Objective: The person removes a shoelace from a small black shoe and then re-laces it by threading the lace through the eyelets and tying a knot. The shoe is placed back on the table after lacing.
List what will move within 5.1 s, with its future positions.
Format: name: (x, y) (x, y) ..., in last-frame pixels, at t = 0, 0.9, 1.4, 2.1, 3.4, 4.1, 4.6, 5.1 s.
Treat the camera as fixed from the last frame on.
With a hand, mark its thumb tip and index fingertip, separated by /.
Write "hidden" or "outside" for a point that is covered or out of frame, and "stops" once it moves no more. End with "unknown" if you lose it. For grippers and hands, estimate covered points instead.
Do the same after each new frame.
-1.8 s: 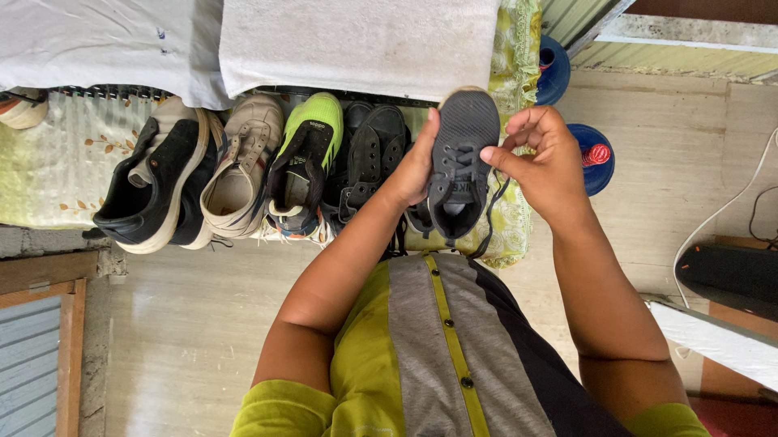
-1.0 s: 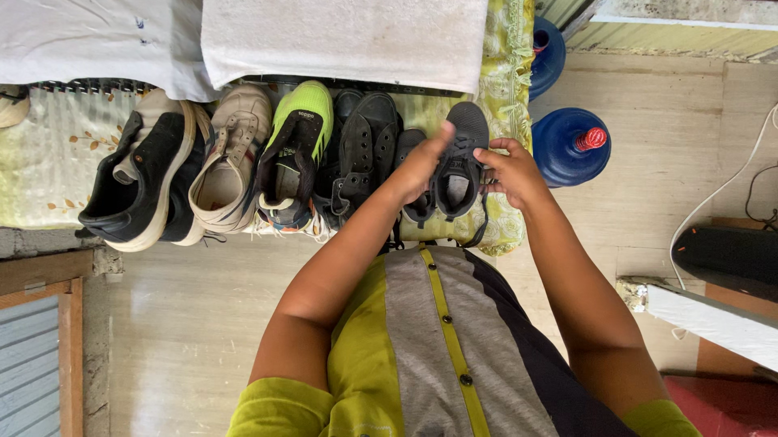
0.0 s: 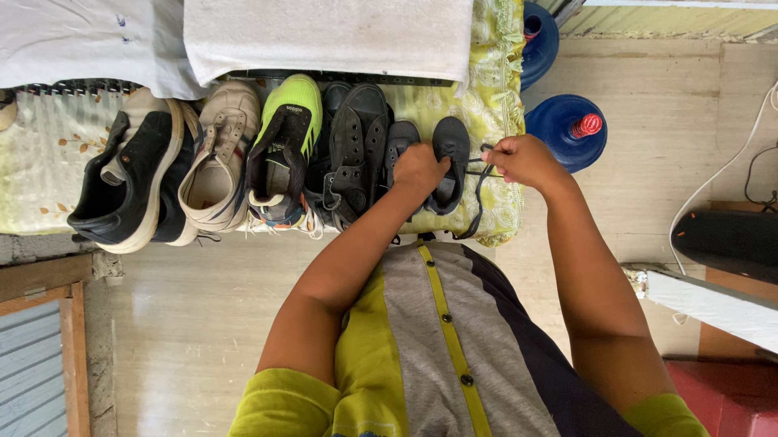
dark grey shoelace: (479, 161) (469, 140) (443, 141) (433, 141) (464, 158) (456, 159) (452, 163) (452, 166)
left hand: (449, 163)/(427, 156) (459, 153)/(461, 137) (435, 123)/(443, 120) (427, 119)/(435, 125) (383, 152)/(390, 151) (444, 154)/(447, 145) (438, 166)/(434, 164) (422, 176)/(419, 176)
right hand: (482, 155)/(491, 167) (482, 139)/(474, 129) (454, 152)/(451, 145) (428, 173)/(439, 164) (509, 144)/(504, 141) (465, 164)/(468, 151) (466, 170)/(465, 168) (478, 174)/(479, 180)

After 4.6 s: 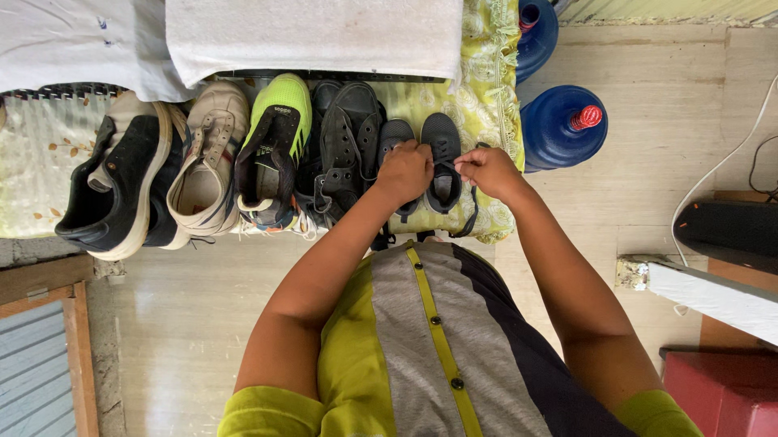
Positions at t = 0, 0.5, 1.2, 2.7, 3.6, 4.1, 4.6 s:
dark grey shoelace: (444, 161) (443, 165) (441, 162) (431, 148) (479, 169) (439, 156) (439, 155)
left hand: (429, 165)/(425, 163) (412, 176)/(409, 176) (357, 170)/(360, 168) (421, 158)/(425, 151) (447, 171)/(436, 159) (427, 160)/(427, 158) (426, 158)/(427, 156)
right hand: (459, 168)/(457, 166) (469, 172)/(472, 178) (505, 182)/(514, 196) (439, 152)/(426, 141) (479, 132)/(477, 128) (446, 163)/(449, 164) (442, 162)/(447, 162)

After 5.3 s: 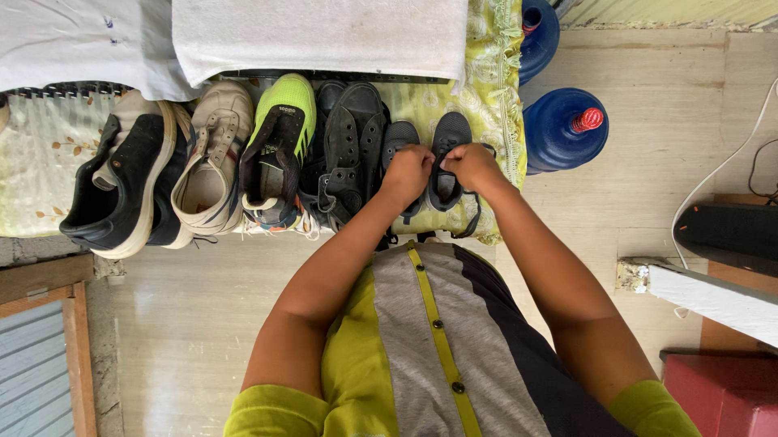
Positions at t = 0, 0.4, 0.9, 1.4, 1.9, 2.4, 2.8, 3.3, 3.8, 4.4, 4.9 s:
dark grey shoelace: (442, 155) (437, 156) (431, 158) (414, 163) (418, 161) (433, 157) (432, 158) (430, 156) (441, 157) stops
left hand: (428, 160)/(430, 156) (404, 155)/(404, 152) (380, 162)/(375, 162) (308, 168)/(303, 171) (373, 152)/(375, 146) (421, 168)/(426, 161) (422, 166)/(423, 160) (420, 167)/(420, 160) (418, 170)/(416, 164) (422, 167)/(420, 162) (422, 164)/(419, 162)
right hand: (442, 165)/(448, 165) (451, 162)/(458, 167) (455, 156)/(448, 150) (454, 152)/(446, 144) (455, 153)/(451, 149) (445, 162)/(445, 157) (442, 170)/(444, 160) (436, 163)/(441, 160) (458, 151)/(456, 148) (455, 173)/(450, 168) (465, 165)/(464, 162)

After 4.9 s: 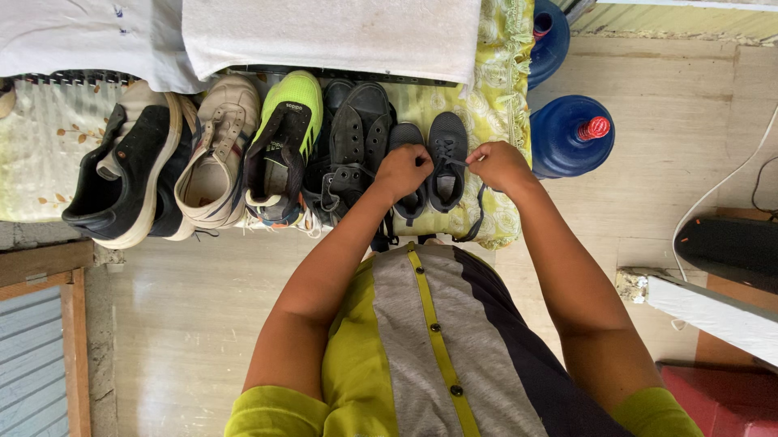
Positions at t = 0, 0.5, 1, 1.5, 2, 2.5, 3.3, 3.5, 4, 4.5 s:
dark grey shoelace: (449, 159) (445, 159) (444, 165) (455, 165) (473, 159) (471, 151) (466, 152) (479, 154) (464, 155) (455, 166)
left hand: (429, 166)/(427, 164) (433, 161)/(429, 159) (434, 171)/(426, 168) (439, 161)/(433, 154) (465, 157)/(468, 159) (441, 144)/(447, 142) (448, 130)/(451, 120) (484, 147)/(487, 137) (460, 156)/(451, 158) (453, 160)/(448, 161)
right hand: (472, 169)/(472, 166) (455, 171)/(457, 158) (453, 179)/(461, 164) (470, 172)/(475, 180) (484, 156)/(481, 165) (504, 155)/(498, 164) (485, 157)/(481, 163) (477, 149)/(476, 159) (475, 150)/(473, 158) (460, 176)/(464, 169)

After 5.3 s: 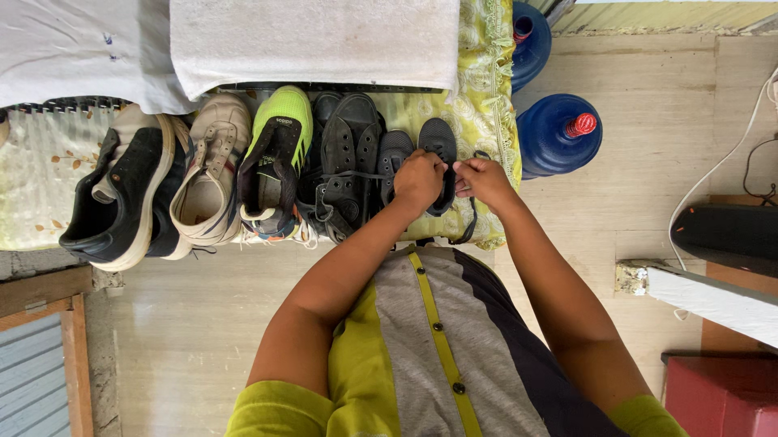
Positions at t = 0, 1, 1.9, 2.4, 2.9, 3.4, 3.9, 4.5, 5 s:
small black shoe: (439, 165) (440, 165) (439, 166) (440, 166) (442, 167) (445, 160) (428, 149) (422, 131) (422, 131)
dark grey shoelace: (442, 161) (469, 166) (445, 165) (461, 173) (442, 163) (444, 153) (428, 149) (429, 134) (429, 138)
left hand: (442, 166)/(439, 168) (433, 171)/(445, 151) (432, 180)/(430, 158) (431, 178)/(428, 158) (423, 173)/(421, 174) (422, 142)/(414, 145) (370, 116)/(440, 105) (367, 112)/(418, 77) (364, 107)/(425, 72)
right hand: (456, 166)/(452, 173) (513, 166)/(508, 174) (455, 177)/(454, 163) (490, 186)/(492, 182) (457, 174)/(460, 173) (465, 182)/(474, 164) (459, 185)/(474, 160) (450, 164)/(454, 172) (453, 162)/(451, 174)

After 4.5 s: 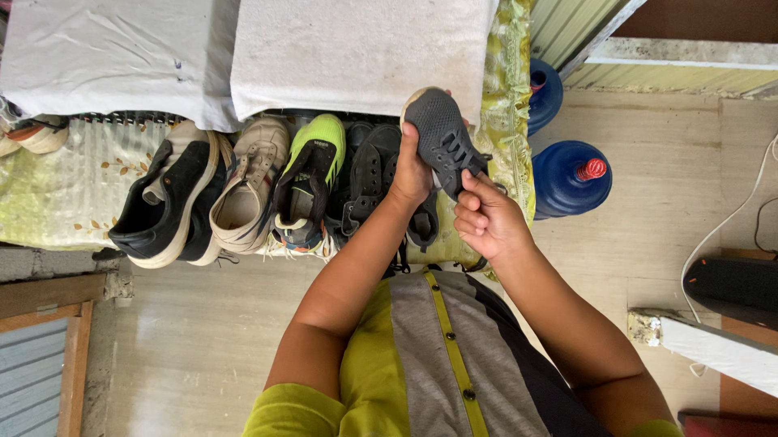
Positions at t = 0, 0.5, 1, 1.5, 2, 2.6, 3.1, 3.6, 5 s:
small black shoe: (447, 146) (448, 145) (448, 155) (458, 181) (463, 189) stops
dark grey shoelace: (453, 148) (454, 151) (446, 160) (455, 180) (460, 185) (461, 184) (466, 185) (475, 180) (479, 154)
left hand: (401, 124)/(446, 100) (399, 119)/(453, 95) (407, 118)/(461, 116) (437, 132)/(463, 157) (434, 189)/(425, 202) (421, 182)/(414, 198) (407, 175)/(400, 190) (446, 159)/(438, 170) (487, 145)/(479, 148)
right hand: (471, 176)/(474, 184) (475, 174)/(472, 185) (505, 162)/(506, 148) (484, 170)/(480, 163) (476, 181)/(473, 182) (474, 193)/(479, 210) (499, 180)/(498, 194) (507, 163)/(500, 160) (488, 139)/(486, 110)

